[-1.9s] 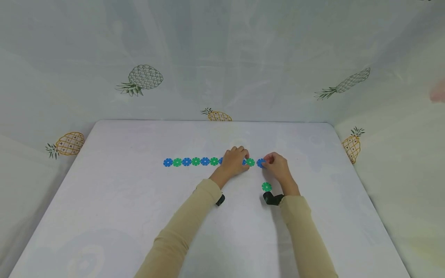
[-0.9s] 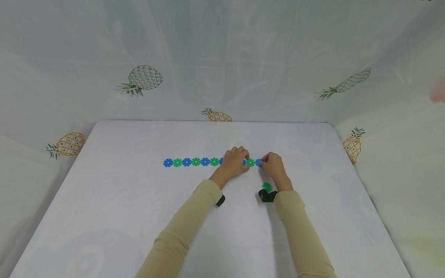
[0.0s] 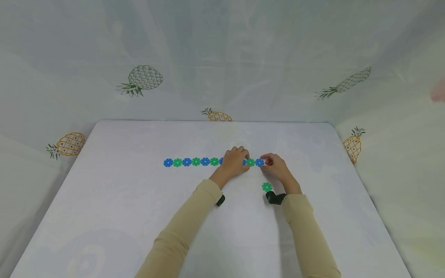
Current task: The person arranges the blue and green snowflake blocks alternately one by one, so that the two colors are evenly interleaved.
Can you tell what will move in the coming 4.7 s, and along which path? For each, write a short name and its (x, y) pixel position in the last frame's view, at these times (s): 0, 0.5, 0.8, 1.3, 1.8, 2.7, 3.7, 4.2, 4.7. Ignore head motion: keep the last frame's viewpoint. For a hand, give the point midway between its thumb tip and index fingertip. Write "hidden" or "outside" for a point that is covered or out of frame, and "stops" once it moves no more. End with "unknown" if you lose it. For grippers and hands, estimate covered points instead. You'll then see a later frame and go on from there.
right hand: (264, 163) (264, 164) (265, 165) (265, 165) (265, 165) (268, 170) (269, 188) stops

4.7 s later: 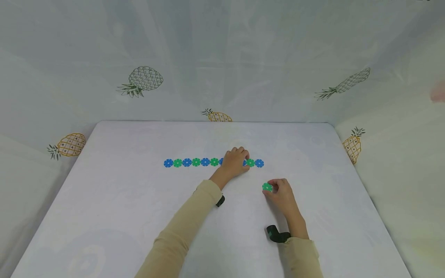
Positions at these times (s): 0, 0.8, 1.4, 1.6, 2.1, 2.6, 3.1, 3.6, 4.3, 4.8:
green snowflake block: (267, 187) (267, 186) (267, 186) (267, 186) (267, 186) (267, 186) (267, 186) (270, 183) (270, 167) (269, 163)
left hand: (250, 163) (250, 163) (255, 162) (257, 163) (260, 163) stops
right hand: (269, 190) (270, 190) (270, 189) (270, 188) (270, 189) (270, 189) (270, 188) (274, 182) (276, 166) (275, 162)

